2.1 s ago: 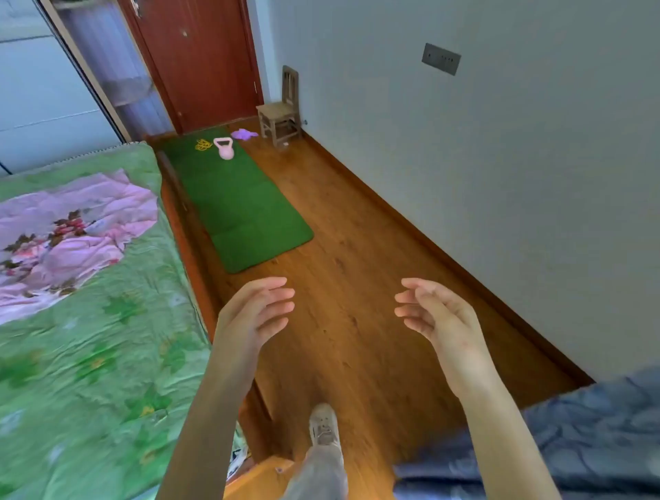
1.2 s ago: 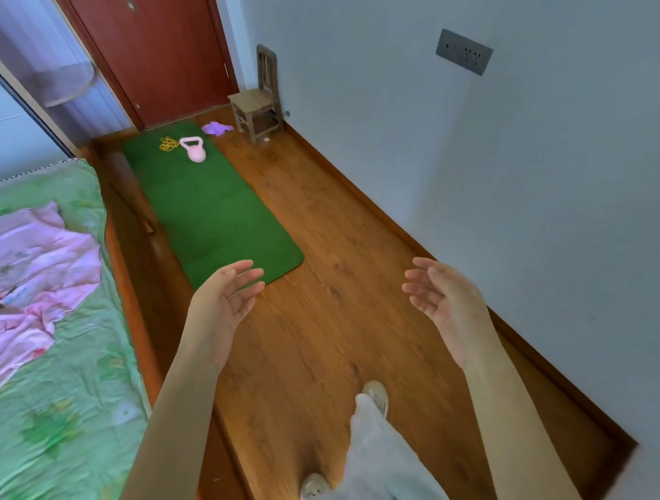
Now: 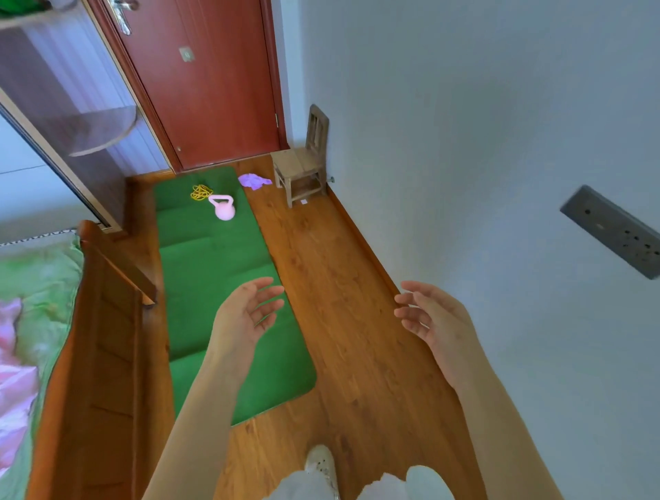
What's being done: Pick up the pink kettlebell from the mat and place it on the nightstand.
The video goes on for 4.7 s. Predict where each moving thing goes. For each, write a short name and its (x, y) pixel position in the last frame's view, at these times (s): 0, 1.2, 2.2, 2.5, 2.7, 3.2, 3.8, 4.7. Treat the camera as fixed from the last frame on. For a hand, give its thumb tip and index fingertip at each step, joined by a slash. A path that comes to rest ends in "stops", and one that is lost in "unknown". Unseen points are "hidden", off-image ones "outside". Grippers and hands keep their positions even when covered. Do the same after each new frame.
left hand: (254, 286)/(273, 280) (281, 123)/(288, 118) (230, 74)/(235, 69) (222, 63)/(226, 57) (217, 66)/(220, 59) (189, 74)/(193, 60) (173, 87)/(173, 83) (201, 170)/(199, 168)
right hand: (413, 294)/(399, 287) (363, 104)/(356, 105) (291, 63)/(286, 63) (271, 55)/(269, 57) (263, 51)/(261, 57) (231, 57)/(226, 55) (210, 76)/(207, 76) (215, 155)/(211, 155)

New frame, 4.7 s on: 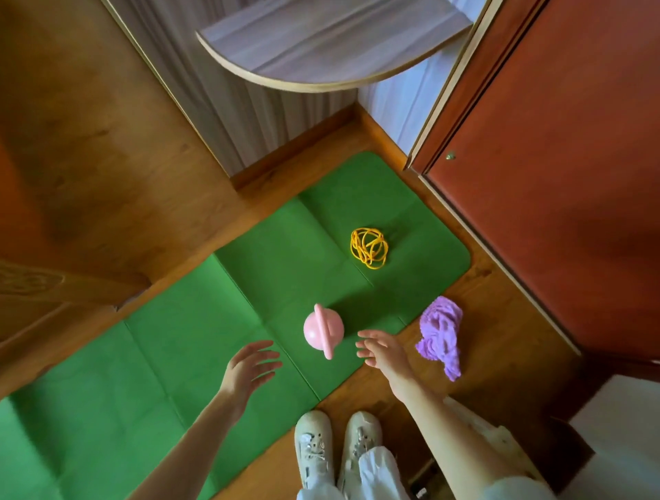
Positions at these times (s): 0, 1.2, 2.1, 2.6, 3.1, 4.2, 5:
pink kettlebell: (324, 330) (323, 329) (341, 374) outside hidden hidden hidden
left hand: (265, 357)/(273, 344) (274, 341)/(284, 339) (200, 369)/(210, 355) outside unknown
right hand: (366, 343)/(357, 335) (313, 329)/(314, 332) (334, 371)/(331, 359) outside unknown

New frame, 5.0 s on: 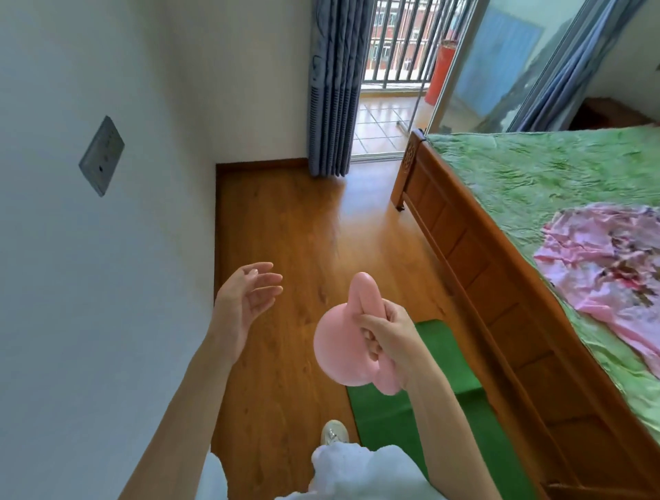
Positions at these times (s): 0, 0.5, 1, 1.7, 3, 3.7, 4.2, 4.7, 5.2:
pink kettlebell: (355, 339) (340, 190) (318, 123) (364, 75) (403, 48) (447, 47) (474, 40) (508, 48) (554, 45)
left hand: (262, 269)/(273, 265) (267, 152)/(279, 151) (271, 91)/(281, 93) (332, 57)/(337, 58) (394, 28)/(396, 36) (437, 36)/(440, 37) (468, 32)/(470, 32) (502, 37)/(504, 38) (530, 39)/(533, 39)
right hand: (351, 318)/(353, 313) (334, 176)/(335, 176) (316, 112)/(320, 112) (361, 67)/(364, 69) (407, 47)/(408, 44) (452, 46)/(451, 45) (478, 42)/(479, 37) (511, 49)/(512, 45) (558, 44)/(556, 43)

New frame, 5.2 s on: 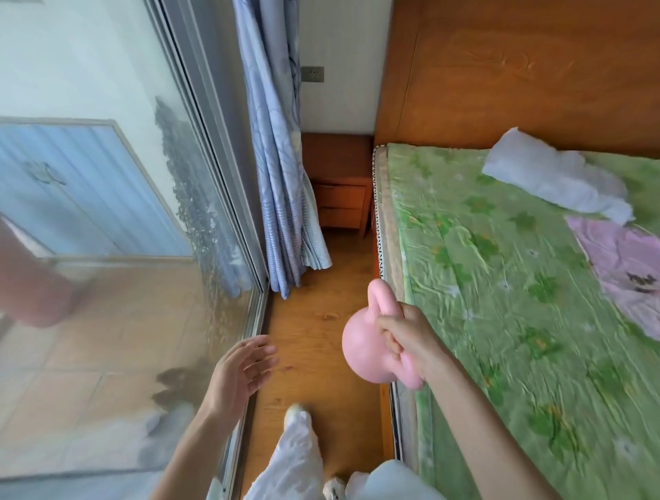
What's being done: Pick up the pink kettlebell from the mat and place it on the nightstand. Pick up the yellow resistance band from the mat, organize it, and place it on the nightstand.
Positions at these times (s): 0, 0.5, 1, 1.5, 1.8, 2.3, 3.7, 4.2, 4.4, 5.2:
pink kettlebell: (378, 341) (362, 226) (367, 160) (385, 113) (379, 106) (360, 93) (359, 116) stops
left hand: (256, 343)/(271, 340) (288, 200)/(294, 202) (313, 148)/(320, 148) (333, 112)/(340, 109) (332, 98)/(338, 95) (314, 80)/(319, 78) (321, 91)/(324, 90) (324, 89)/(327, 88) (327, 89)/(330, 89) (324, 66)/(329, 64)
right hand: (382, 328)/(377, 329) (362, 212)/(359, 211) (371, 150)/(369, 147) (385, 106)/(384, 102) (378, 98)/(378, 96) (360, 87)/(358, 85) (360, 108)/(358, 112) (360, 110)/(360, 114) (358, 105)/(360, 111) (365, 59)/(361, 53)

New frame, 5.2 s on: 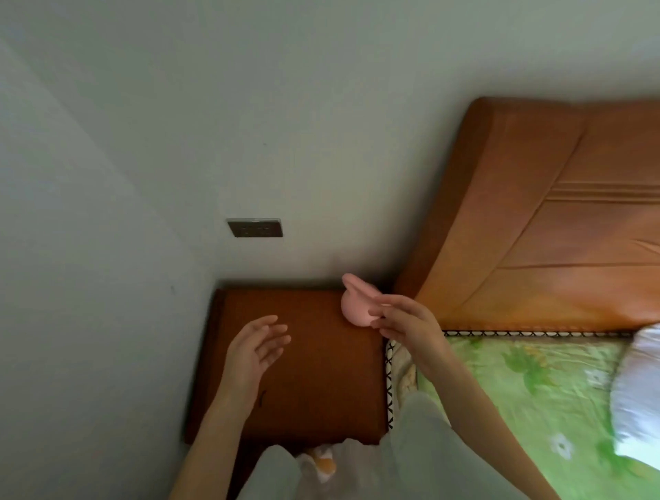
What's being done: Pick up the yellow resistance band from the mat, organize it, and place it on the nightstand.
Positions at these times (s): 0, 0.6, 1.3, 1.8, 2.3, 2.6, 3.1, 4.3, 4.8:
left hand: (267, 327)/(280, 317) (361, 418)/(385, 423) outside unknown
right hand: (383, 309)/(372, 298) outside unknown

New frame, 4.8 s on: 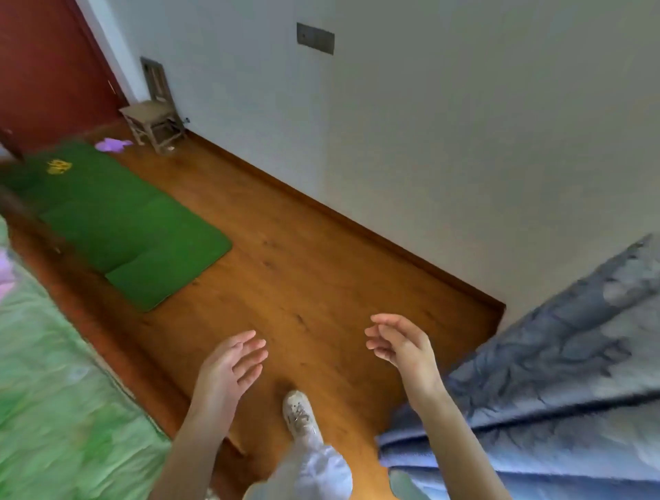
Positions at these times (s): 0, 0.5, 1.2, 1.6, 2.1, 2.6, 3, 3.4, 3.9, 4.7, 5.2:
left hand: (245, 345)/(258, 332) (218, 192)/(228, 186) (208, 109)/(214, 103) (174, 86)/(178, 80) (140, 58)/(145, 53) (125, 41)/(129, 36) (112, 25)/(115, 20) (78, 15)/(82, 11) (43, 8)/(46, 3) (35, 6)/(34, 1) (16, 10)/(15, 7)
right hand: (382, 327)/(367, 322) (320, 189)/(314, 186) (287, 90)/(280, 92) (248, 67)/(242, 68) (212, 44)/(207, 44) (187, 27)/(182, 27) (164, 10)/(160, 10) outside/(131, 0) outside/(99, 0) outside outside

